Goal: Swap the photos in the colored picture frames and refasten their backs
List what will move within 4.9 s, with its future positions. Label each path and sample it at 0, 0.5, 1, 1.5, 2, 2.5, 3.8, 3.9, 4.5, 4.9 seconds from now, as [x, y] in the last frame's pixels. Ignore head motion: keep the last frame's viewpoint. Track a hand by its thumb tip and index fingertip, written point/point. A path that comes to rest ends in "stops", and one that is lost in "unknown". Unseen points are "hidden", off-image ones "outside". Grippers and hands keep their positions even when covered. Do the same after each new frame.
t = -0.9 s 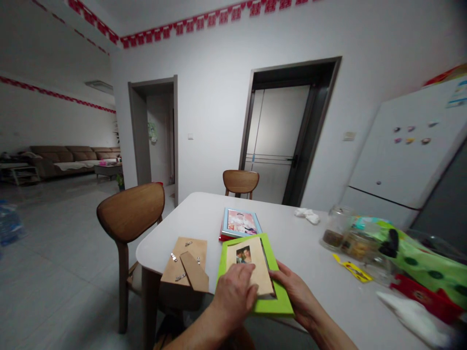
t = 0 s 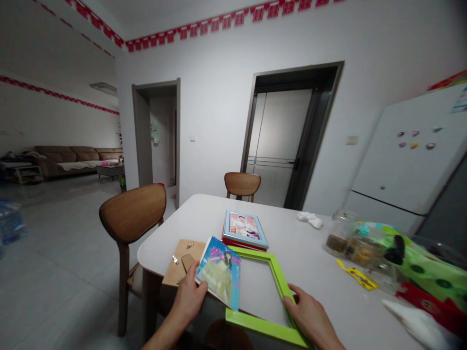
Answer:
brown backing board with stand: [184, 262] [184, 262] [184, 262] [184, 262] [184, 262] [184, 262] [184, 262] [184, 262] [190, 265] [194, 261]
photo of woman in pale green dress: [218, 272] [219, 266] [214, 276] [213, 275] [215, 255] [260, 283] [256, 287] [254, 286] [260, 291] [260, 291]
left hand: [202, 281]/[201, 263] [207, 268]/[206, 252] [199, 284]/[193, 269] [212, 307]/[224, 282] [207, 254]/[212, 252] [234, 289]/[226, 270] [250, 333]/[248, 306] [250, 332]/[251, 309] [174, 293]/[177, 269] [183, 280]/[186, 266]
right hand: [288, 294]/[287, 284] [287, 295]/[283, 279] [286, 295]/[284, 281] [284, 297]/[279, 284] [252, 274]/[247, 271] [272, 276]/[264, 268] [266, 272]/[269, 276] [265, 273]/[269, 275] [217, 279]/[216, 270] [208, 281]/[206, 265]

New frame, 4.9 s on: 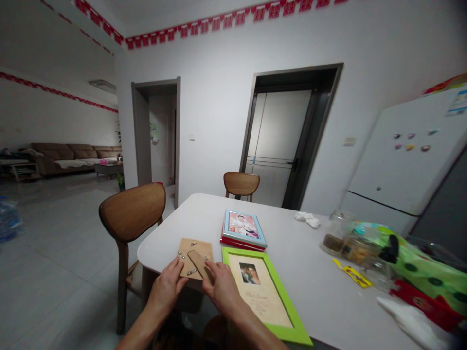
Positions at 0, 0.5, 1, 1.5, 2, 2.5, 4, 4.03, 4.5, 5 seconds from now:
lime green picture frame: [258, 289] [255, 288] [249, 286] [246, 283] [248, 284] [248, 285] [247, 291] [247, 290] [245, 294] [247, 298]
brown backing board with stand: [195, 260] [255, 290] [251, 289] [248, 284] [250, 286] [249, 287] [242, 292] [242, 292] [240, 293] [245, 295]
left hand: [183, 278]/[186, 265] [244, 318]/[247, 298] [243, 337]/[245, 312] [236, 327]/[237, 297] [235, 330]/[236, 297] [236, 330]/[236, 297] [234, 338]/[236, 303] [234, 339]/[236, 304] outside/[238, 309] outside/[259, 325]
right hand: [208, 280]/[206, 263] [282, 317]/[274, 303] [268, 317]/[259, 306] [250, 326]/[242, 314] [263, 283]/[258, 286] [269, 283]/[265, 283] [238, 262]/[237, 265] [237, 261]/[237, 264] [240, 256]/[243, 257] [246, 263]/[244, 266]

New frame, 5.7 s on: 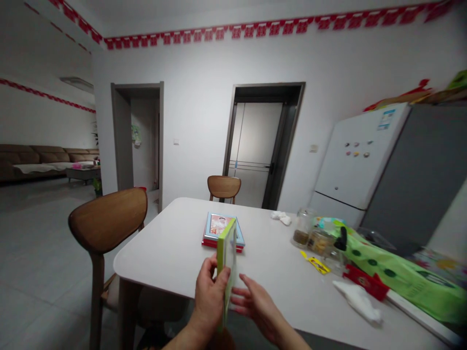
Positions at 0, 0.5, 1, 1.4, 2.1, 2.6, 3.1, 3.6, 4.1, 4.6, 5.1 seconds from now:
lime green picture frame: [228, 267] [288, 276] [293, 283] stops
photo of woman in pale green dress: [231, 264] [287, 274] [292, 281] stops
light blue picture frame: [220, 227] [220, 227] [220, 227] [223, 226] [230, 248] [229, 286] [223, 289] [224, 290] [225, 290] [222, 288] [222, 286]
brown backing board with stand: hidden hidden hidden hidden hidden [224, 280] [220, 284] [220, 286] [218, 286] [214, 286] [216, 281]
pink photo of person in white: [220, 226] [220, 226] [220, 226] [223, 225] [231, 246] hidden hidden hidden hidden hidden hidden
left hand: [228, 271]/[227, 267] [265, 295]/[261, 276] [272, 304]/[269, 285] [223, 245]/[218, 239] [217, 242]/[217, 239] [250, 325]/[259, 312] [243, 325]/[249, 328] [205, 289]/[203, 269] [202, 289]/[202, 269] stops
right hand: [245, 271]/[239, 270] [306, 272]/[306, 265] [310, 276]/[306, 269] [231, 246]/[229, 235] [227, 247]/[227, 241] [252, 275]/[251, 262] [246, 290]/[243, 277] [241, 279]/[235, 278] [234, 270]/[230, 268] [218, 260]/[214, 257] [203, 277]/[203, 277]

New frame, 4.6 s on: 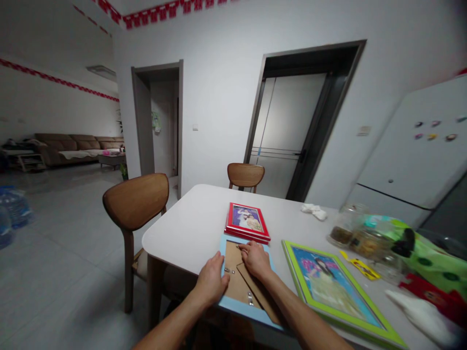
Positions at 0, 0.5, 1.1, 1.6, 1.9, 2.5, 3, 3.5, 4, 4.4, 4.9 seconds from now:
light blue picture frame: [248, 278] [248, 276] [249, 276] [247, 276] [253, 283] [252, 279] [263, 268] [257, 280] stops
brown backing board with stand: [244, 278] [247, 274] [248, 273] [248, 272] [250, 264] [193, 254] stops
pink photo of person in white: hidden hidden hidden hidden hidden [251, 276] [255, 259] [223, 254] [221, 265] [222, 262] [241, 251]
left hand: [227, 276]/[225, 256] [224, 276]/[225, 257] [224, 276]/[225, 257] [224, 276]/[225, 256] [231, 263]/[230, 257] [183, 246]/[181, 247] [257, 289]/[251, 254] [210, 254]/[212, 240] [202, 273]/[202, 260] [216, 286]/[227, 269] [229, 259]/[234, 253]
right hand: [243, 250]/[239, 246] [229, 265]/[228, 265] [254, 303]/[247, 300] [253, 285]/[245, 271] [255, 272]/[246, 259] [275, 276]/[274, 260] [274, 258]/[282, 242] [279, 272]/[281, 260] [278, 276]/[278, 270] [252, 272]/[249, 265] [259, 252]/[250, 246]

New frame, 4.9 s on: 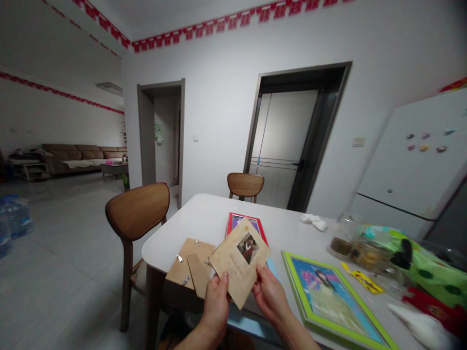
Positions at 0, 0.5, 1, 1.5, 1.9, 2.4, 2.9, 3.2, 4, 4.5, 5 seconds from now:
light blue picture frame: [255, 297] [255, 297] [255, 292] [256, 292] [256, 292] [254, 287] [249, 283] stops
brown backing board with stand: [190, 264] [190, 264] [190, 264] [192, 264] [198, 263] [254, 285] [250, 281] [251, 282] [245, 279] stops
pink photo of person in white: [239, 261] [259, 287] [254, 288] [256, 290] [256, 290] hidden hidden hidden hidden hidden hidden
left hand: [227, 268]/[232, 263] [243, 322]/[238, 289] [248, 329]/[247, 308] [181, 290]/[185, 263] [194, 286]/[196, 264] [251, 319]/[245, 300] [245, 332]/[240, 295] [241, 333]/[238, 305] [243, 329]/[238, 295] [242, 331]/[238, 294] [241, 330]/[235, 302]
right hand: [256, 261]/[248, 256] [274, 275]/[267, 265] [265, 275]/[265, 269] [214, 278]/[216, 264] [217, 284]/[211, 265] [276, 316]/[268, 300] [266, 304]/[260, 295] [269, 282]/[263, 281] [251, 281]/[243, 276] [237, 282]/[229, 279] [254, 323]/[242, 313]

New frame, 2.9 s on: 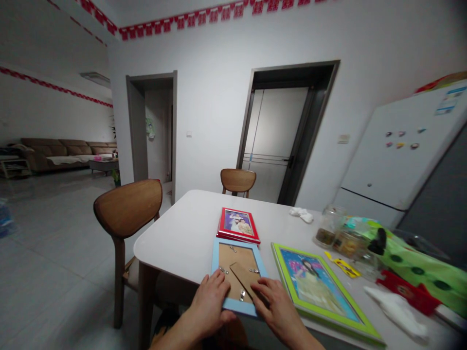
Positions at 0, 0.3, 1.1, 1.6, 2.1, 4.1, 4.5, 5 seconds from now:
light blue picture frame: [240, 274] [241, 275] [239, 276] [240, 276] [240, 275] [293, 258] [316, 278] [318, 281]
pink photo of person in white: hidden hidden hidden hidden hidden [293, 255] [316, 276] [318, 279]
left hand: [236, 321]/[232, 287] [232, 322]/[230, 295] [234, 318]/[229, 287] [233, 320]/[230, 286] [232, 319]/[227, 294] [286, 265]/[269, 239] [302, 302]/[299, 279] [240, 258]/[233, 244]
right hand: [256, 293]/[251, 285] [259, 273]/[253, 272] [243, 273]/[235, 268] [229, 274]/[221, 271] [245, 312]/[233, 303] [317, 262]/[309, 252] [346, 280]/[337, 272] [251, 246]/[248, 236]

